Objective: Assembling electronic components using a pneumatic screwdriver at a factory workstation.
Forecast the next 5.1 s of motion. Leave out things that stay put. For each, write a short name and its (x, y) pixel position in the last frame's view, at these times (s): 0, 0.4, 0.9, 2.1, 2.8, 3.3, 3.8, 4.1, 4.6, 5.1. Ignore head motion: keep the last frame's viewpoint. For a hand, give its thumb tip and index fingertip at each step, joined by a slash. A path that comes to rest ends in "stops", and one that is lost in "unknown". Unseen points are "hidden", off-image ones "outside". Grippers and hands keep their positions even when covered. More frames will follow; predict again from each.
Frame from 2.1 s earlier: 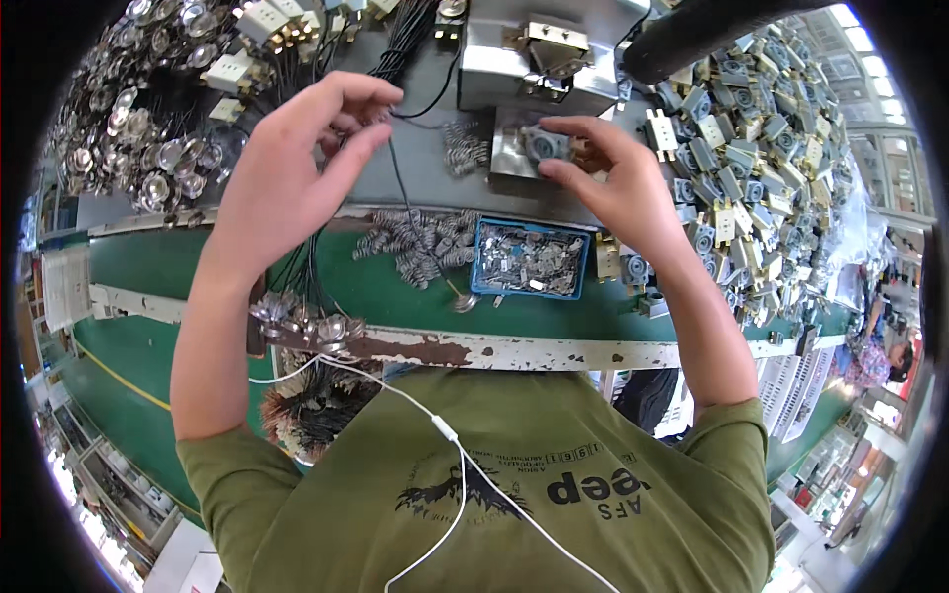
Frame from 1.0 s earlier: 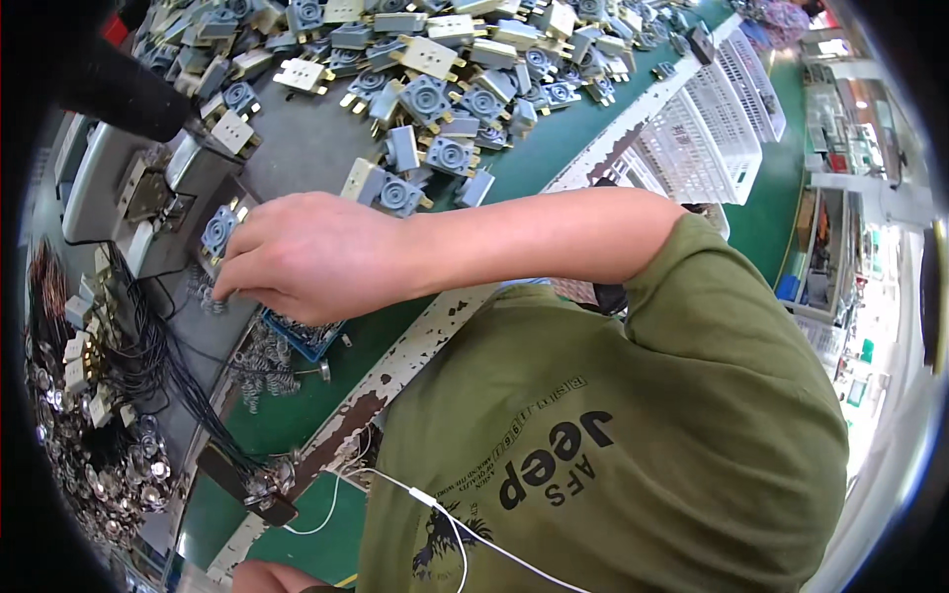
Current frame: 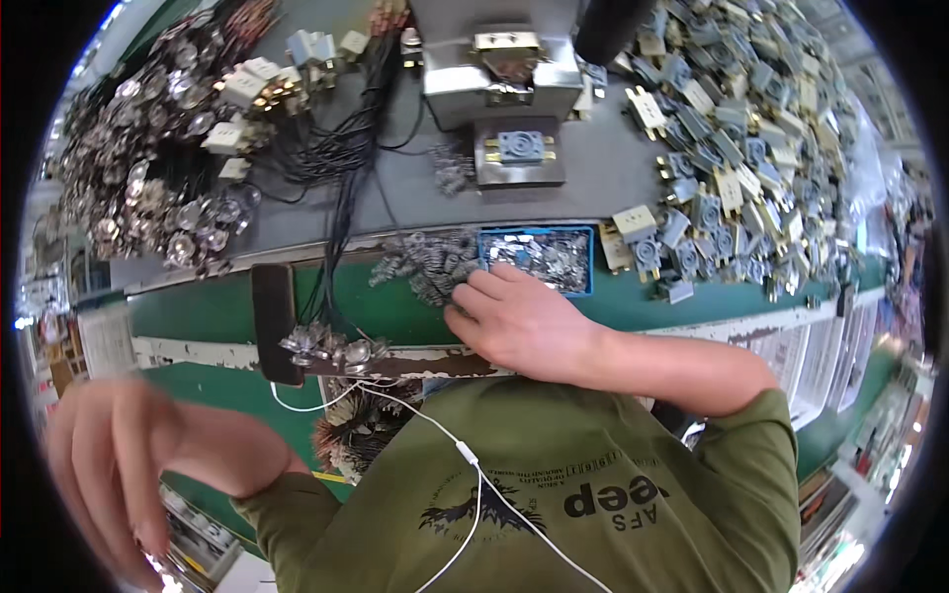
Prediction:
metal disc capsule with black lead: hidden hidden (577, 218) (544, 177) (530, 186) (522, 196) (523, 145) stops
black power screwdriver: (611, 24) (611, 24) (611, 24) (611, 24) (611, 24) (611, 24) (611, 24) (619, 15) outside outside
right hand: (480, 341)/(455, 317) (531, 276)/(536, 238) (550, 247)/(543, 186) (552, 174)/(529, 166) (537, 180)/(519, 177) (540, 214)/(518, 181) (779, 58)/outside outside outside outside

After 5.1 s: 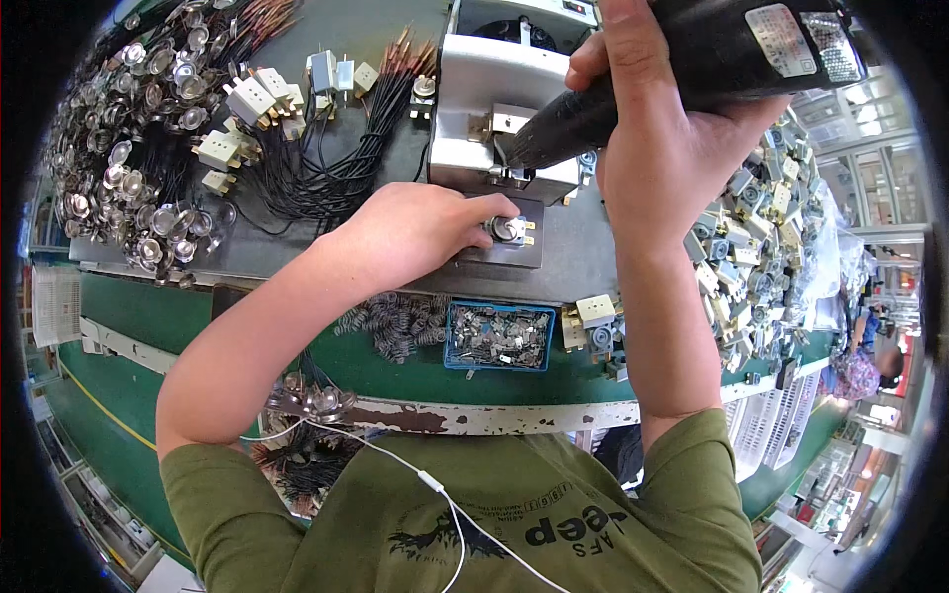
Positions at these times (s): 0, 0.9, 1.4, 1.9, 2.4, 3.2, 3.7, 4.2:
black power screwdriver: (697, 62) (696, 124) (664, 144) (656, 136) (675, 183) (711, 85) (701, 72) (690, 62)
left hand: (473, 241)/(503, 214) (481, 242)/(499, 208) (479, 236)/(501, 206) (481, 240)/(503, 212) (486, 281)/(507, 266) (490, 354)/(506, 345) (487, 354)/(501, 343) (483, 349)/(505, 337)
right hand: outside (592, 74)/(619, 68) (630, 92)/(644, 77) (547, 103)/(576, 88) (656, 129)/(703, 104) (625, 10)/(679, 11) (617, 16)/(686, 25) (584, 3)/(678, 5)

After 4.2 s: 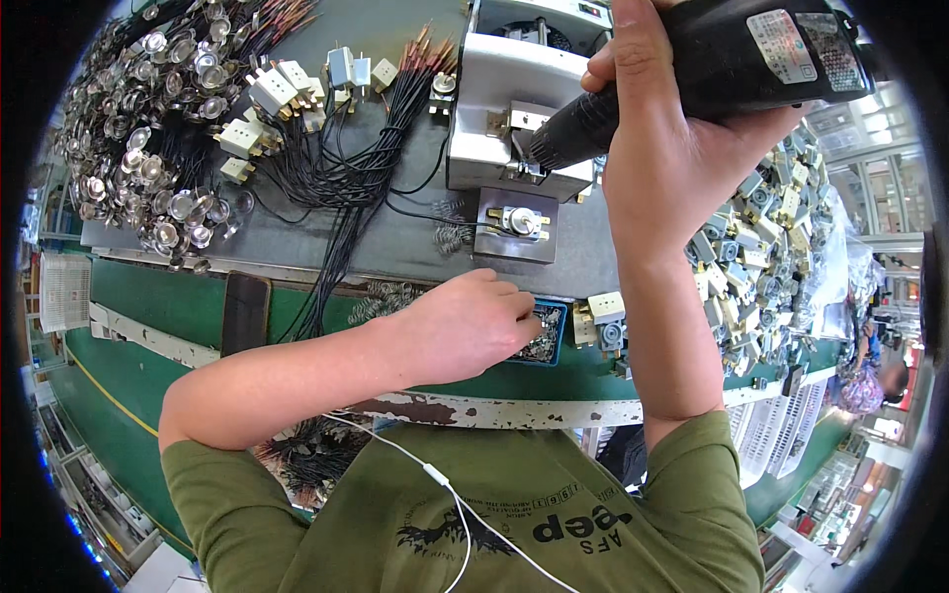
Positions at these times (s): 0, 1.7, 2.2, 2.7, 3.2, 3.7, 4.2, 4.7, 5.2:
grey thermostat housing with brass tabs: (516, 221) (516, 221) (516, 221) (516, 221) (530, 239) (347, 82) (354, 73) stops
metal disc capsule with black lead: (522, 221) (523, 221) (528, 223) (521, 222) (434, 164) (319, 100) hidden hidden hidden
black power screwdriver: (704, 67) (550, 154) (607, 130) (632, 110) (727, 96) (684, 100) stops
grey thermostat housing with brass tabs: hidden hidden hidden hidden (640, 210) (640, 210) (641, 206) (638, 205) (580, 231)
left hand: (497, 343)/(518, 332) (491, 232)/(483, 203) (500, 236)/(492, 208) (502, 240)/(500, 211) (502, 254)/(534, 233) (354, 109)/(357, 88) (426, 221)/(418, 207) (410, 216)/(422, 201) (400, 193)/(403, 173)
right hand: (605, 8)/(693, 13) (478, 68)/outside (507, 89)/(560, 46) (592, 70)/(607, 27) (664, 68)/(725, 51) (639, 233)/(644, 201) (656, 221)/(650, 189) (651, 210)/(641, 182) (573, 251)/(577, 209)

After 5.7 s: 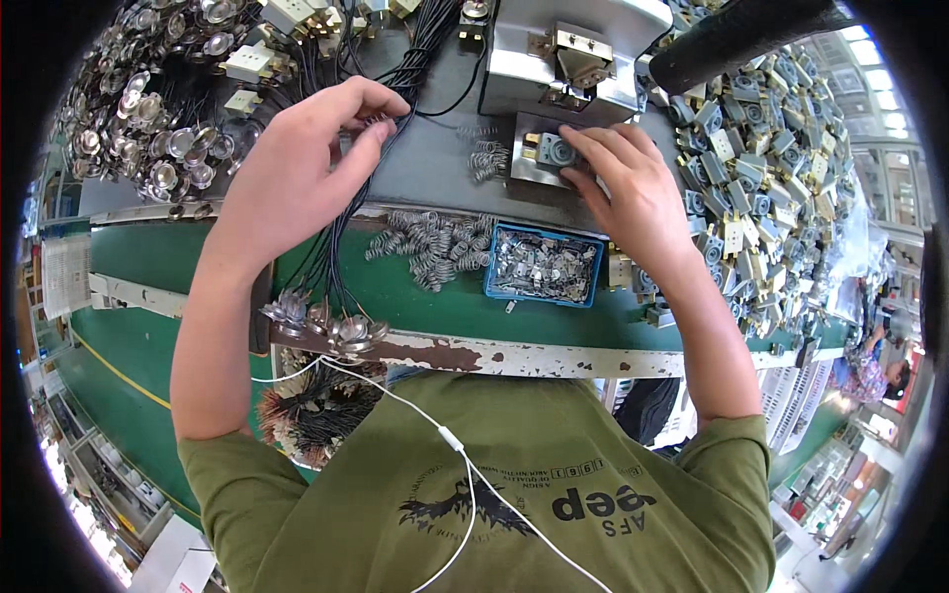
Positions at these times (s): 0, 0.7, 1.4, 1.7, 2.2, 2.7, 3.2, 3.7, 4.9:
metal disc capsule with black lead: hidden hidden hidden hidden hidden (591, 204) (598, 218) (601, 205) (556, 198)
left hand: (379, 126)/(392, 106) (342, 229)/(313, 221) (362, 235)/(369, 219) (370, 254)/(373, 221) (366, 196)/(371, 178) (422, 125)/(422, 104) (547, 154)/(550, 141) (525, 190)/(533, 164) (523, 216)/(536, 178)
right hand: (572, 173)/(565, 128) (367, 284)/(367, 266) (470, 275)/(454, 240) (445, 279)/(438, 237) (492, 222)/(481, 213) (573, 219)/(562, 187) (574, 240)/(585, 185) (579, 220)/(595, 179) (583, 206)/(568, 162)

